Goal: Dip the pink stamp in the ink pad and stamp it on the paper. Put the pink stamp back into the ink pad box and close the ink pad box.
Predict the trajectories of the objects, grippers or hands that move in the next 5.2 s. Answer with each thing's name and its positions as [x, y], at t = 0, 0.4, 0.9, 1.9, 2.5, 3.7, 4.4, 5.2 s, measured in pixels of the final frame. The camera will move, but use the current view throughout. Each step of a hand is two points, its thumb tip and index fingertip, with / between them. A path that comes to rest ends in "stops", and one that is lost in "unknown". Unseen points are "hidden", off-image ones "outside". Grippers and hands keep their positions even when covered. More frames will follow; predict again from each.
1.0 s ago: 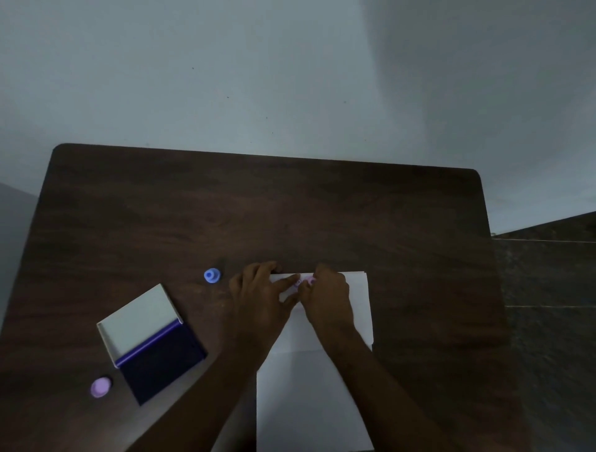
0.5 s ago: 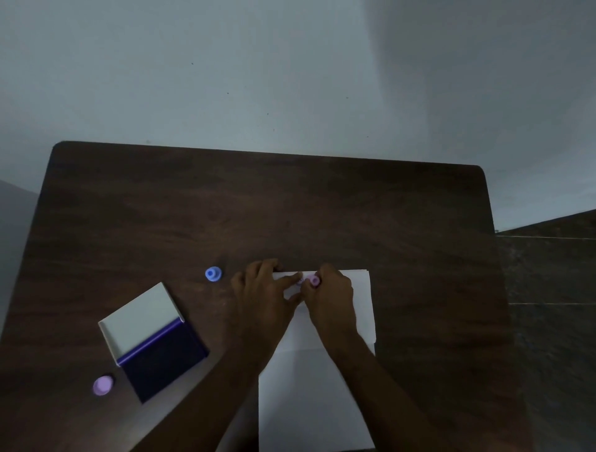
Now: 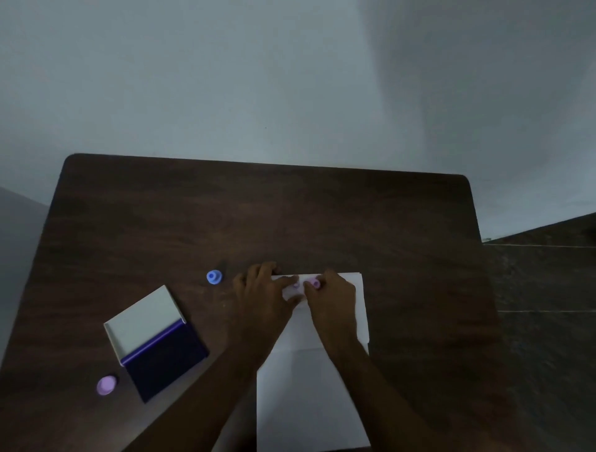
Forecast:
pink stamp: [314, 283] [325, 328] [210, 341] [142, 354] [124, 363] [138, 349] [218, 292] [219, 289]
pink stamp cap: [107, 385] [107, 385] [107, 385] [99, 388] [99, 370] [130, 349] hidden hidden
left hand: [301, 300]/[292, 275] [297, 298]/[282, 276] [173, 351]/[175, 340] [102, 393]/[94, 382] [80, 374]/[90, 356] [131, 361]/[120, 336] [171, 326]/[159, 298] [93, 343]/[92, 324]
right hand: [305, 279]/[309, 283] [319, 329]/[323, 328] [203, 350]/[205, 338] [137, 365]/[135, 358] [117, 377]/[116, 371] [126, 360]/[128, 350] [213, 287]/[213, 294] [193, 305]/[188, 309]

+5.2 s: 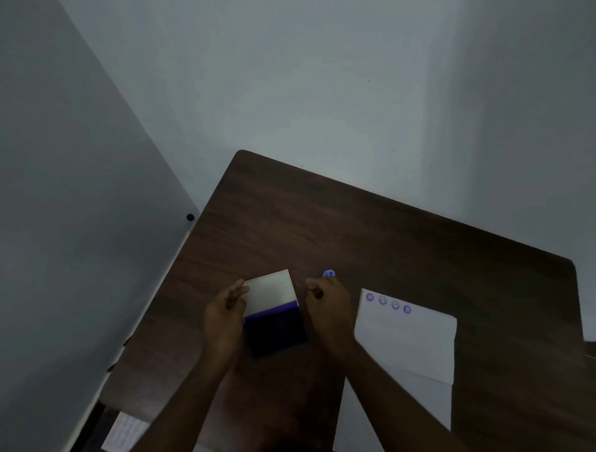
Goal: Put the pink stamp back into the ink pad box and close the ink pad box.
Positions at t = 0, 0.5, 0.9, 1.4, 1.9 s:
ink pad box with white lid: [272, 312] [270, 314] [270, 313] [269, 313] [275, 335]
left hand: [245, 295]/[242, 281] [240, 309]/[240, 291] [240, 309]/[242, 292] [231, 303]/[234, 288] [228, 327]/[238, 324]
right hand: [311, 293]/[307, 296] [297, 295]/[290, 294] [297, 295]/[292, 288] [302, 292]/[294, 284] [321, 300]/[308, 308]

